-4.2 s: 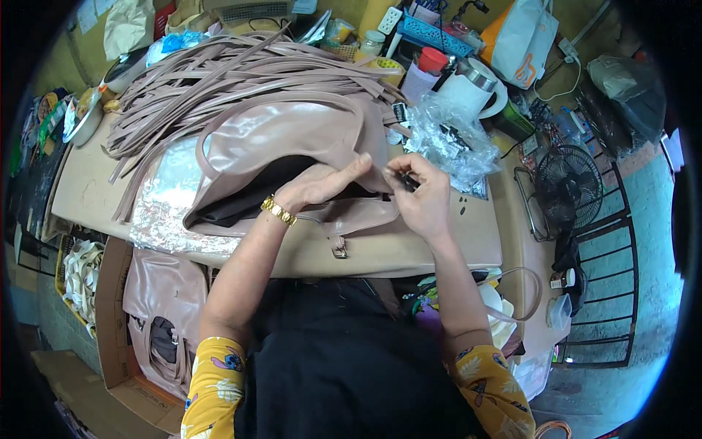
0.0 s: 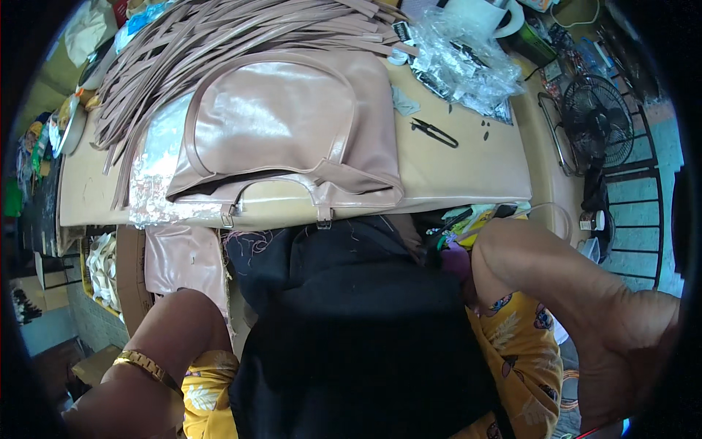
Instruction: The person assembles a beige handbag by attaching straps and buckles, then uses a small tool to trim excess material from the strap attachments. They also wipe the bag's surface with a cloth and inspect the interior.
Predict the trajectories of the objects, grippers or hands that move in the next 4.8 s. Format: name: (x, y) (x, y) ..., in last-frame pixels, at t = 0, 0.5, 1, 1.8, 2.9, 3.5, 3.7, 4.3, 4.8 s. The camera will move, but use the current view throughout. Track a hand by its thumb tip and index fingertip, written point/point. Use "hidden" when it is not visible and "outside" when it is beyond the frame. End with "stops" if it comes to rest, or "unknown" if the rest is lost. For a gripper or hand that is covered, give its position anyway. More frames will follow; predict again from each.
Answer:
black thread snips: (434, 133) (434, 133) (434, 133) (402, 183) (401, 186) (410, 175) (393, 175) (390, 170) (448, 166)

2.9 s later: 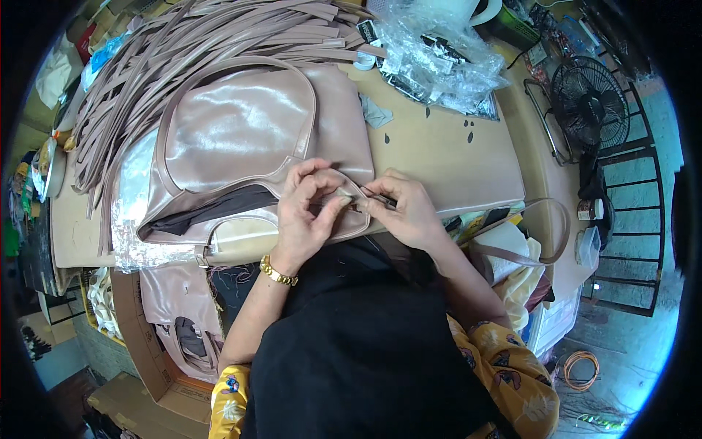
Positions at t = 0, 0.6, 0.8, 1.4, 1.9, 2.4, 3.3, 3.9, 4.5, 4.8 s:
beige leather handbag: (258, 149) (260, 150) (259, 150) (259, 152) (258, 157) (258, 157) (250, 159) stops
black thread snips: (383, 200) (391, 189) (372, 191) (368, 187) (431, 175) (405, 162) (384, 183) (418, 180) (398, 199) (430, 168)
left hand: (340, 194)/(337, 183) (344, 196)/(341, 192) (344, 196)/(340, 193) (352, 195)/(346, 193) (297, 231)/(295, 238) (327, 283)/(320, 281) (311, 197)/(305, 187) (363, 216)/(358, 193) (367, 208)/(358, 188) (352, 200)/(347, 179)
right hand: (367, 203)/(368, 185) (377, 198)/(383, 178) (379, 207)/(377, 188) (375, 199)/(372, 186) (397, 187)/(407, 166) (378, 168)/(376, 181) (363, 177)/(366, 170) (394, 184)/(386, 176) (376, 198)/(386, 195) (403, 176)/(403, 178)

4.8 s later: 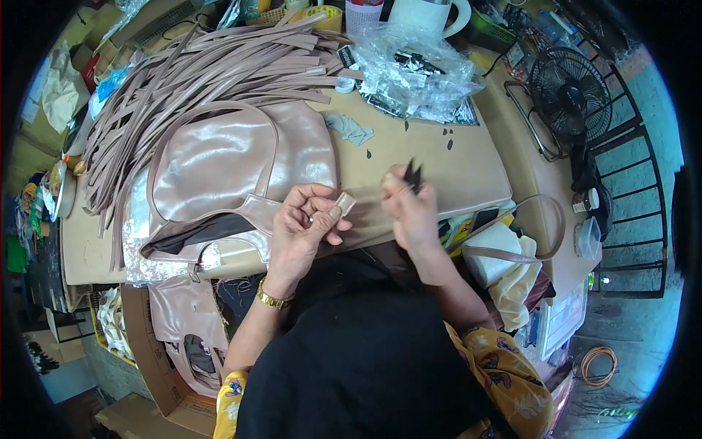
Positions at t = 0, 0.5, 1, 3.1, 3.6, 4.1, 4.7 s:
black thread snips: (412, 178) (397, 209) (374, 201) (368, 183) (347, 201) (362, 189) (340, 195)
left hand: (336, 210)/(331, 192) (340, 208)/(331, 191) (333, 206)/(323, 189) (321, 199)/(325, 204) (330, 203)/(324, 211) (312, 198)/(322, 192) (312, 200)/(321, 194)
right hand: (380, 184)/(381, 186) (362, 206)/(369, 197) (359, 210)/(366, 192) (345, 189)/(352, 191) (351, 208)/(359, 195) (354, 193)/(363, 176) (339, 199)/(346, 186)

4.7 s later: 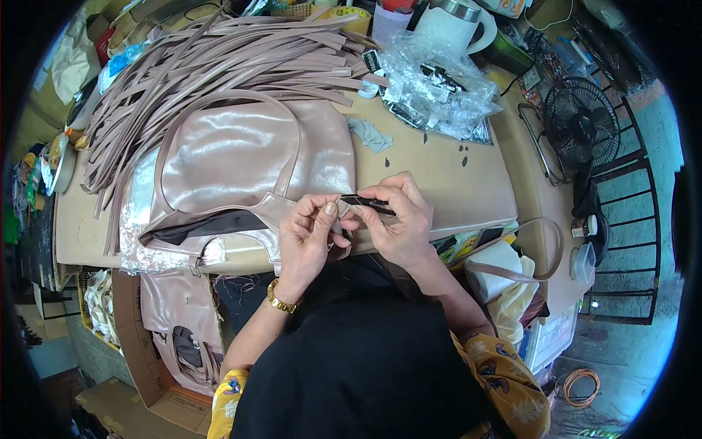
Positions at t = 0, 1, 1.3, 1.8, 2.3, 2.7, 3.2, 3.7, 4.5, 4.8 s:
beige leather handbag: (258, 175) (257, 173) (256, 174) (256, 175) (256, 175) (256, 176) (251, 180) (251, 180) (256, 187) (251, 187)
black thread snips: (367, 203) (366, 211) (397, 184) (348, 212) (356, 204) (344, 210) (371, 154) (389, 116) stops
left hand: (331, 204)/(340, 198) (338, 212)/(334, 207) (323, 199)/(316, 194) (333, 214)/(335, 196) (316, 200)/(319, 204) (328, 218)/(326, 225) (303, 287)/(297, 288) (165, 239)/(148, 218) (299, 235)/(286, 207) (187, 243)/(170, 233)
right hand: (359, 205)/(368, 193) (349, 201)/(348, 197) (361, 198)/(364, 197) (351, 210)/(353, 206) (348, 215)/(354, 194) (348, 216)/(354, 203) (359, 135)/(360, 108) (341, 213)/(346, 208) (312, 224)/(303, 221) (324, 219)/(325, 207)

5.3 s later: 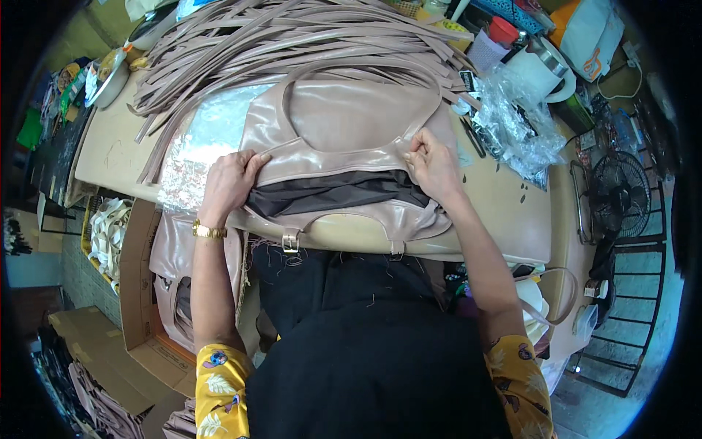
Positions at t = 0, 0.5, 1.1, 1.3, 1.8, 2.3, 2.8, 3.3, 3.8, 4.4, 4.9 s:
beige leather handbag: (346, 154) (352, 155) (335, 172) (339, 173) (328, 176) (327, 168) (317, 144) outside outside (328, 108) (325, 116)
left hand: (264, 155)/(250, 169) (279, 170)/(261, 148) (280, 154)/(283, 138) (301, 186)/(307, 141) (327, 261)/(314, 201) (368, 199)/(359, 160) (345, 176)/(349, 165) (122, 42)/(121, 17) (292, 74)/(289, 38) (412, 103)/(410, 85) (395, 136)/(406, 100)
right hand: (413, 154)/(417, 151) (397, 170)/(402, 145) (382, 136)/(386, 139) (385, 140)/(388, 142) (386, 138)/(388, 140) (386, 157)/(391, 141) (285, 294)/(271, 285) unknown

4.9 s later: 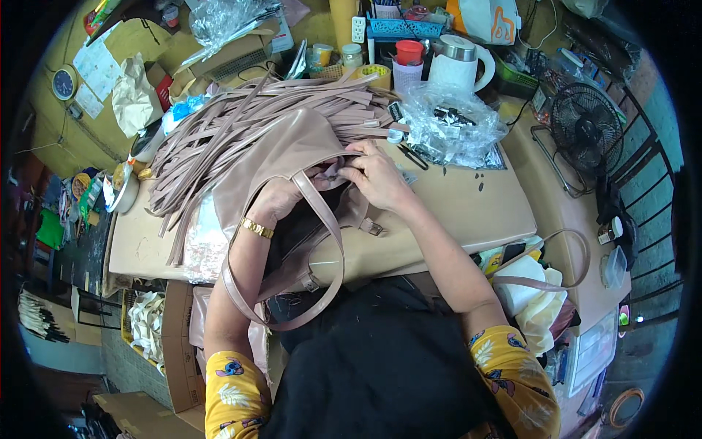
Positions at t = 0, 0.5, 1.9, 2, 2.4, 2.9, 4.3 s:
beige leather handbag: (285, 187) (282, 189) (267, 230) (270, 230) (295, 222) (306, 204) (299, 202)
left hand: (327, 184)/(329, 155) (313, 187)/(314, 177) (315, 232)/(308, 230) (317, 233)/(310, 232) (311, 249)/(304, 246) (302, 235)/(299, 233) (290, 228)/(289, 228)
right hand: (349, 174)/(347, 170) (349, 174)/(355, 173) (335, 231)/(335, 222) (335, 233)/(336, 224) (389, 225)/(385, 214) (392, 231)/(393, 221) (371, 238)/(365, 223)

